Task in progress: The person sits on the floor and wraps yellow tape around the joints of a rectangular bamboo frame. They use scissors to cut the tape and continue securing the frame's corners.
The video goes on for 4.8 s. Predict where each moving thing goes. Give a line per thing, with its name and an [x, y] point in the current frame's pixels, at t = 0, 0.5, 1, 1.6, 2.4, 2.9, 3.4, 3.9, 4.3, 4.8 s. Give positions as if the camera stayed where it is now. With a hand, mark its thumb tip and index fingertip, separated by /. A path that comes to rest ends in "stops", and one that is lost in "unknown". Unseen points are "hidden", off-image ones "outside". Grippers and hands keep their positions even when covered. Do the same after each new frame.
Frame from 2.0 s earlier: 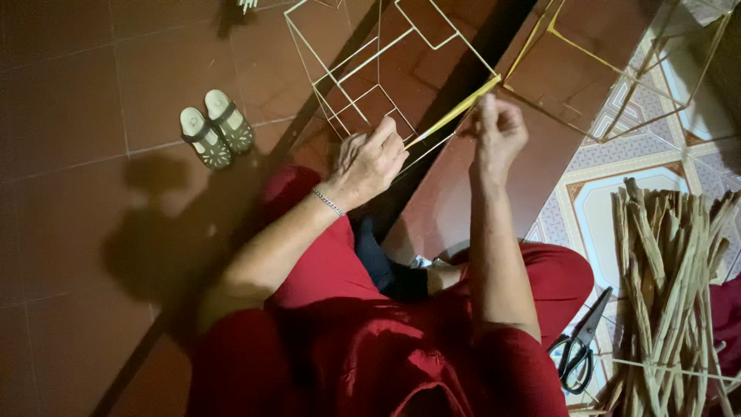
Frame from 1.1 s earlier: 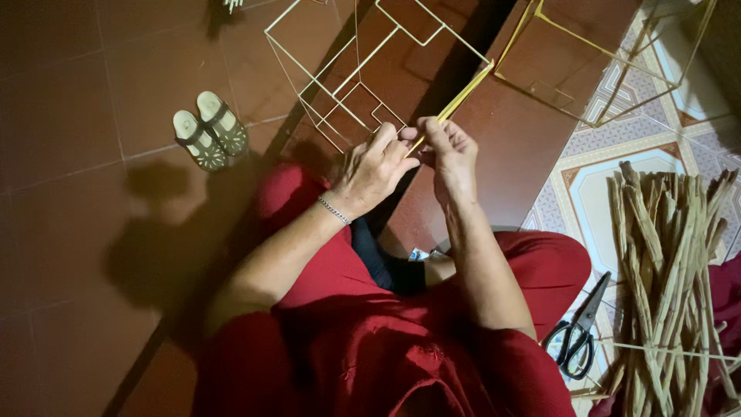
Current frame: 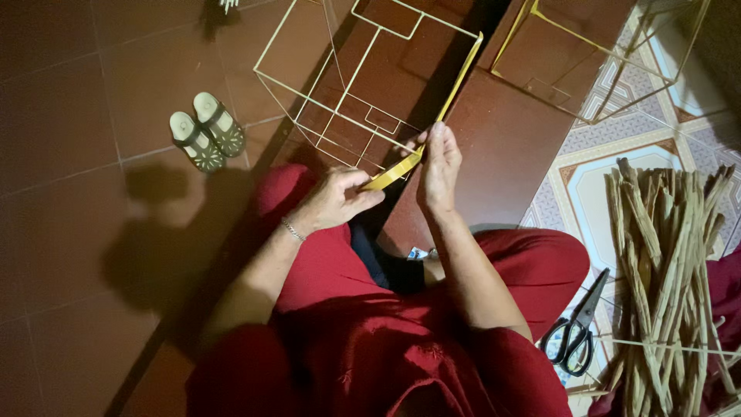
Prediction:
pale rectangular wire frame: [366, 72] [369, 65] [356, 68] [376, 69] [367, 58] [359, 61] [360, 59] [362, 60] [455, 69] [616, 106]
yellow tape roll: [380, 180] [388, 154] [385, 136] [311, 132] hidden hidden hidden [265, 84] [285, 30] [486, 111]
left hand: [381, 197]/[368, 193] [395, 182]/[389, 168] [403, 147]/[388, 140] [309, 128]/[308, 139] [287, 95]/[257, 92] [285, 114]/[275, 111] [286, 114]/[277, 113] [276, 95]/[270, 94] [301, 26]/[290, 29] [520, 116]/[512, 108]
right hand: [440, 126]/[421, 139] [457, 107]/[440, 120] [454, 109]/[453, 92] [472, 101]/[470, 105] [476, 98]/[476, 105] [453, 91]/[460, 87] [413, 101]/[428, 98] [471, 71]/[467, 64] [693, 46]/[680, 54] outside

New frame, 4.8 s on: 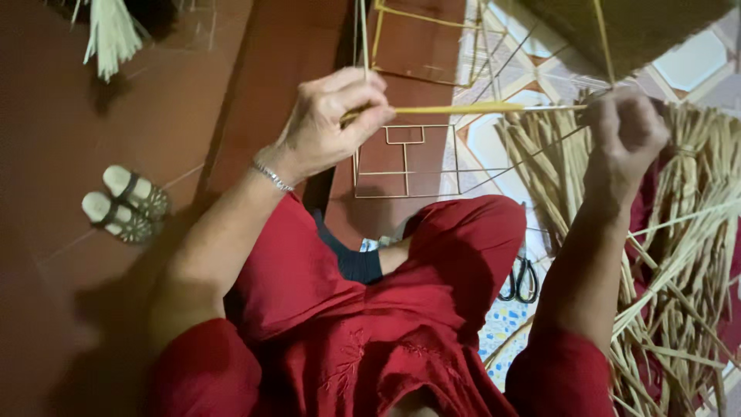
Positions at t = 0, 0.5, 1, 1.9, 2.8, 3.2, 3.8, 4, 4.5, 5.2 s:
pale rectangular wire frame: [463, 81] [484, 81] [476, 73] [459, 69] [470, 77] [435, 105] [414, 108] [409, 104] [408, 107] [443, 111]
yellow tape roll: [357, 114] [358, 116] [360, 118] [331, 142] [408, 102] [519, 143] [471, 156] [443, 156] [353, 150] hidden
left hand: [386, 110]/[377, 105] [395, 120]/[385, 116] [393, 118]/[384, 115] [331, 119]/[338, 117] [369, 128]/[384, 102] [505, 138]/[518, 127] [478, 159]/[475, 159] [452, 155]/[440, 162] [350, 139]/[344, 149] [290, 148]/[270, 153]
right hand: [603, 97]/[593, 107] [494, 110]/[505, 102] [481, 111]/[497, 119] [482, 95]/[488, 77] [499, 24]/[504, 40] [588, 130]/[584, 124] [557, 155]/[552, 157] [552, 152]/[548, 152] [560, 151]/[562, 148] [578, 168]/[578, 167]

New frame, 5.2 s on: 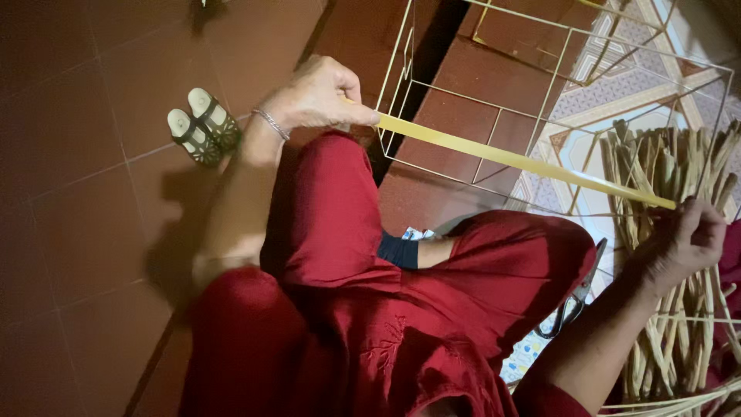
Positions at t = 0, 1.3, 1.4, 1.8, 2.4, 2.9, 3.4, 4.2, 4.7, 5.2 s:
pale rectangular wire frame: [544, 104] [534, 107] [537, 110] [541, 108] [558, 120] [556, 117] [564, 107] [559, 101] [587, 96] [599, 74]
yellow tape roll: hidden hidden hidden [388, 109] [401, 141] [401, 138] [398, 141] [385, 164] [399, 149] outside
left hand: [374, 118]/[352, 117] [383, 118]/[379, 114] [385, 118]/[382, 113] [393, 121]/[389, 115] [417, 151]/[413, 147] [417, 147]/[409, 145] [409, 145]/[412, 133] [383, 149]/[383, 151] [399, 144]/[391, 155] outside
right hand: [691, 210]/[693, 208] [533, 157]/[540, 152] [548, 158]/[554, 153] [682, 199]/[677, 201] [552, 160]/[556, 157] [496, 159]/[493, 155] [430, 160]/[424, 142] [419, 151]/[422, 147] [427, 126]/[438, 126] outside

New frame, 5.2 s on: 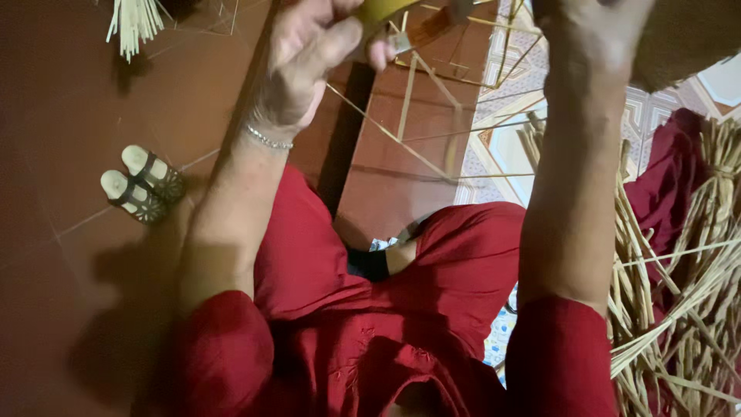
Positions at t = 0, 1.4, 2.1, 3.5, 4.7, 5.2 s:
pale rectangular wire frame: [475, 81] [515, 65] [513, 70] [511, 61] [520, 47] [512, 50]
yellow tape roll: [411, 16] [340, 48] [333, 52] hidden [374, 115] [376, 119]
left hand: [348, 31]/[373, 29] [391, 24]/[365, 28] [374, 43]/[341, 33] [389, 41]/[394, 45] [395, 23]/[421, 26] [403, 49]/[416, 40]
right hand: outside [629, 93]/[625, 108] [637, 102]/[629, 113] [601, 93]/[612, 83] [448, 103]/[441, 84] [451, 101]/[443, 85]

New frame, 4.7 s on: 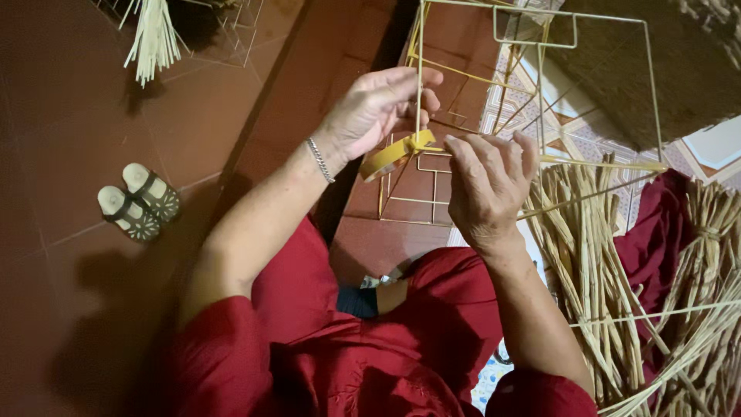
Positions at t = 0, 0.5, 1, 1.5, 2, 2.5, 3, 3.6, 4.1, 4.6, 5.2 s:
pale rectangular wire frame: [521, 110] [514, 112] [515, 113] [506, 105] [511, 105] [500, 96] [500, 103] [482, 129] [440, 144] [443, 151] [455, 152]
yellow tape roll: [388, 158] [389, 161] [414, 146] [409, 157] [395, 158] [395, 146] [383, 156] [396, 185] [485, 145] [524, 204] [416, 192]
left hand: [411, 79]/[433, 82] [416, 102]/[428, 94] [410, 105]/[412, 105] [402, 84]/[406, 87] [293, 39]/[295, 33] [370, 166]/[370, 122] [357, 143]/[361, 159] [385, 174]/[384, 184] [440, 155]/[456, 158] [510, 203]/[513, 204] [413, 179]/[402, 192]
right hand: [456, 152]/[451, 136] [459, 151]/[453, 137] [462, 149]/[454, 136] [452, 149]/[443, 140] [465, 138]/[454, 132] [458, 132]/[449, 118] [455, 132]/[458, 138] [435, 127]/[448, 143] [612, 112]/[603, 125] [581, 201]/[580, 209] [586, 196]/[591, 191]

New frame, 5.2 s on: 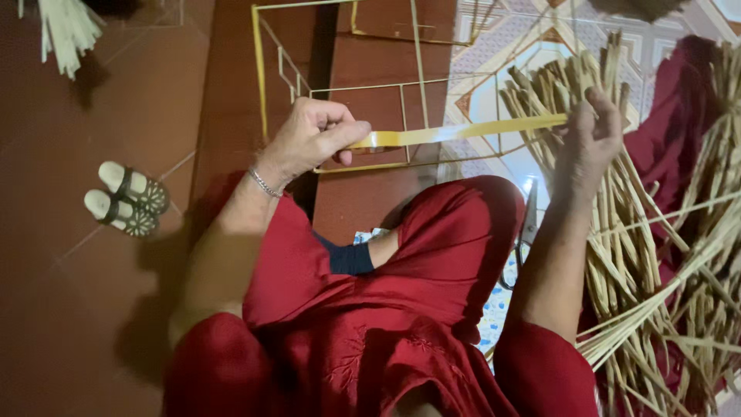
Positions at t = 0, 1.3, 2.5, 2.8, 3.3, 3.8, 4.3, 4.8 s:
pale rectangular wire frame: [423, 79] [442, 79] [441, 88] [447, 89] [447, 91] [442, 85] [421, 85] [415, 97]
yellow tape roll: [370, 141] hidden hidden hidden hidden hidden [319, 138] [324, 136]
black-handled scissors: [523, 239] [523, 239] [523, 239] [523, 239] [523, 239] [523, 239] [529, 223] [530, 229]
left hand: [364, 128]/[355, 145] [278, 141]/[267, 121] [315, 148]/[306, 144] [337, 150]/[331, 149] [338, 151]/[333, 147] [332, 149]/[330, 143] [334, 136]/[326, 115] [321, 138]/[313, 112]
right hand: [581, 106]/[587, 98] [614, 105]/[612, 107] [608, 100]/[607, 112] [512, 121]/[514, 106] [436, 137]/[431, 128] [362, 150]/[358, 139] [535, 224]/[541, 223] [514, 263]/[538, 253]

